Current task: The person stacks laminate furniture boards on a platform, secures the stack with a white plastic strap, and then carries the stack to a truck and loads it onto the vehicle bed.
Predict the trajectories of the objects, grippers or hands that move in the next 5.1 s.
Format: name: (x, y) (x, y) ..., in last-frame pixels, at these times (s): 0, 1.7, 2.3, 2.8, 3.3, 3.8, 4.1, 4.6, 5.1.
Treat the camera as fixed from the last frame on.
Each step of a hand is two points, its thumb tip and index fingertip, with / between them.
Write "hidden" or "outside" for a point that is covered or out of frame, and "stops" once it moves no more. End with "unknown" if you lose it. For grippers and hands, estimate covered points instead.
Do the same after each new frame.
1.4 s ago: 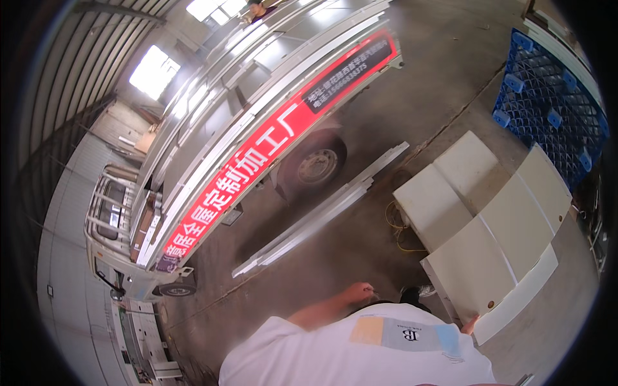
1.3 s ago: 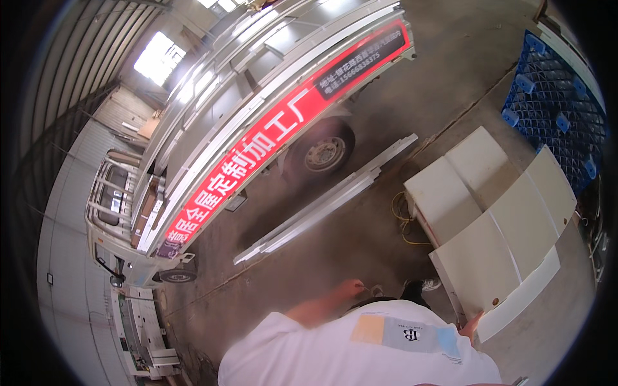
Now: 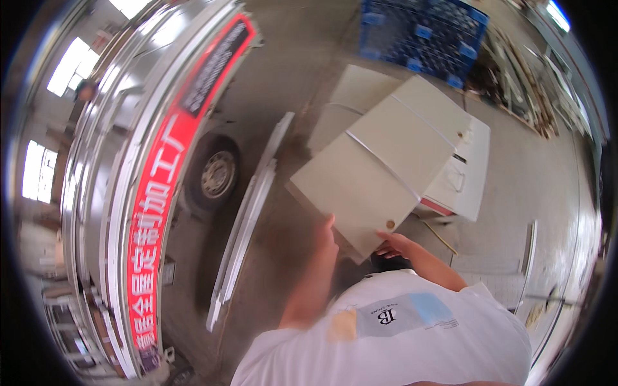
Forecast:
strapped bundle of long beige boards: (386, 159) (111, 204) (103, 192) (103, 190) (107, 189) (100, 200) (96, 194) (96, 194) hidden
left hand: (331, 215)/(330, 214) (98, 276)/(97, 279) (101, 275)/(98, 277) (98, 273)/(98, 277) (100, 276)/(100, 280) (99, 273)/(98, 278) (114, 264)/(110, 264) (215, 284)/(222, 276) (280, 308)/(285, 301)
right hand: (383, 228)/(378, 242) (132, 157)/(139, 160) (124, 144)/(138, 146) (127, 132)/(135, 137) (160, 85)/(169, 83) (182, 124)/(188, 121) (271, 247)/(278, 248) (283, 320)/(283, 322) (313, 363)/(311, 361)

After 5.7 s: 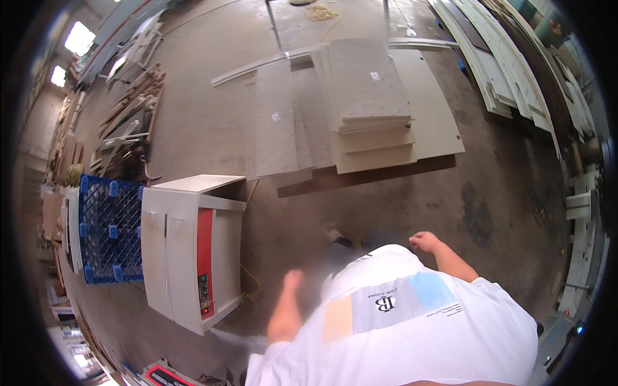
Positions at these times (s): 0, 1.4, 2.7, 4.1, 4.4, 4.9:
laminate board with patterned film and label: (369, 79) (382, 96) (283, 126) stops
beige cabinet board with patterned back: hidden hidden (364, 82) (360, 75) (332, 85) (279, 159)
left hand: (299, 273)/(302, 275) (366, 142)/(358, 148) (287, 185)/(289, 190) (375, 113)/(362, 96) (326, 121)/(322, 119) (268, 221)/(269, 218)
right hand: (411, 239)/(412, 241) (424, 127)/(428, 134) (343, 148)/(349, 149) (375, 102)/(375, 92) (374, 130)/(380, 134) (340, 149)/(345, 160)

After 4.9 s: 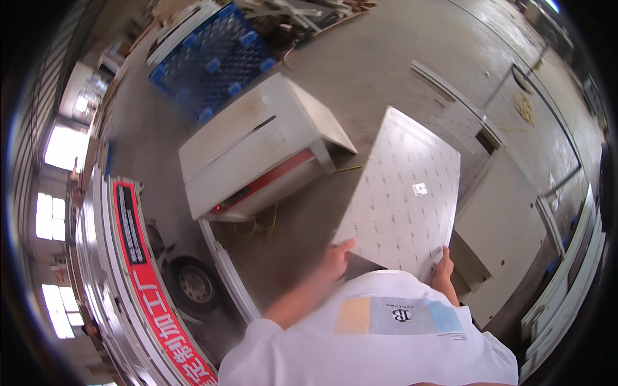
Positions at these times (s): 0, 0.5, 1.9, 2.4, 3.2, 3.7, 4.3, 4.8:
beige cabinet board with patterned back: (406, 198) (265, 164) (247, 158) (247, 158) (247, 158) (247, 158) hidden hidden
beige cabinet board with patterned back: (497, 207) (497, 207) (491, 213) (498, 217) (445, 233) (313, 179) (241, 161) (245, 162)
left hand: (353, 241)/(355, 236) (254, 223)/(262, 219) (393, 259)/(389, 260) (416, 252)/(412, 254) (372, 250)/(375, 253) (276, 250)/(283, 250) (241, 229)/(246, 234) (245, 223)/(253, 223)
right hand: (444, 246)/(435, 252) (308, 165)/(319, 171) (464, 248)/(457, 250) (454, 246)/(448, 248) (457, 285)/(447, 291) (385, 202)/(391, 215) (296, 175)/(310, 171) (305, 179)/(307, 180)

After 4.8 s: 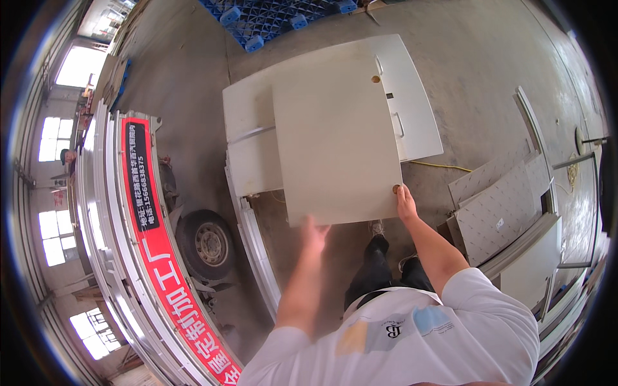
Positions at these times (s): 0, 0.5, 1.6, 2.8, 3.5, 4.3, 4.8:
beige cabinet board with patterned back: (336, 147) (352, 141) stops
beige cabinet board with patterned back: (526, 262) (526, 262) (526, 262) (520, 266) (520, 313) (499, 264) (369, 180)
left hand: (309, 215)/(316, 214) (326, 218)/(334, 224) unknown
right hand: (400, 187)/(396, 184) (412, 210)/(409, 218) (469, 319)/(466, 318) (480, 306)/(486, 305) (491, 346)/(489, 342) (487, 316)/(479, 316) (435, 212)/(436, 216)

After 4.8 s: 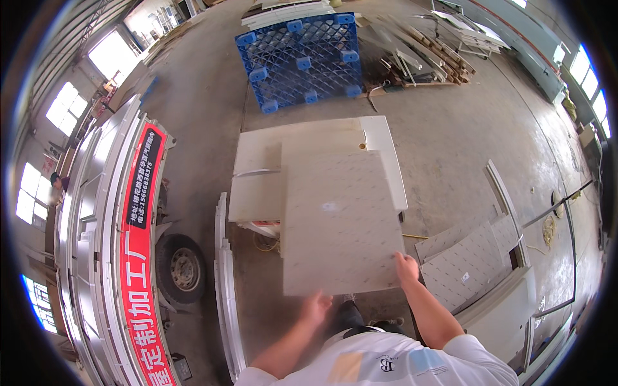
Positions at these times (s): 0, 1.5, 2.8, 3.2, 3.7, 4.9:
beige cabinet board with patterned back: (343, 222) (331, 194) (331, 194) (331, 194) (331, 194) hidden
beige cabinet board with two hinge holes: (502, 314) (502, 314) (454, 353) (431, 308) (342, 232) (327, 202)
left hand: (320, 289)/(322, 292) (407, 347)/(403, 347) (431, 350)/(428, 347) (378, 340)/(379, 338) (299, 293)/(308, 289) (291, 269)/(280, 263)
right hand: (398, 254)/(400, 261) (453, 363)/(447, 366) outside (435, 359)/(426, 364) (393, 268)/(392, 278) (374, 262)/(386, 254)

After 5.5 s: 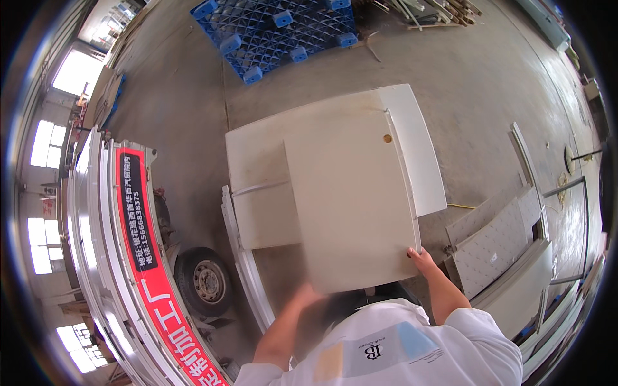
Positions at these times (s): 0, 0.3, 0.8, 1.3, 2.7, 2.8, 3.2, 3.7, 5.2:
beige cabinet board with two hinge holes: (352, 205) (361, 207) (372, 207) (353, 203) (353, 203) (353, 203) (353, 203) (347, 206) (355, 203)
white plastic strap: (261, 187) (261, 187) (268, 188) (227, 104) (336, 175) (336, 174) (346, 163) (341, 169) (349, 160)
left hand: (330, 293)/(329, 278) (326, 298)/(324, 286) (238, 194)/(241, 204) (263, 161)/(273, 150) (268, 172)/(264, 167) (268, 173)/(265, 168) (269, 182)/(262, 170) (309, 267)/(298, 267) (326, 276)/(321, 281)
right hand: (408, 249)/(409, 254) (413, 251)/(414, 257) (433, 242)/(438, 236) (340, 182)/(336, 169) (405, 154)/(405, 152) (403, 154)/(402, 153) (410, 171)/(411, 167) (413, 258)/(417, 254) (416, 258)/(410, 260)

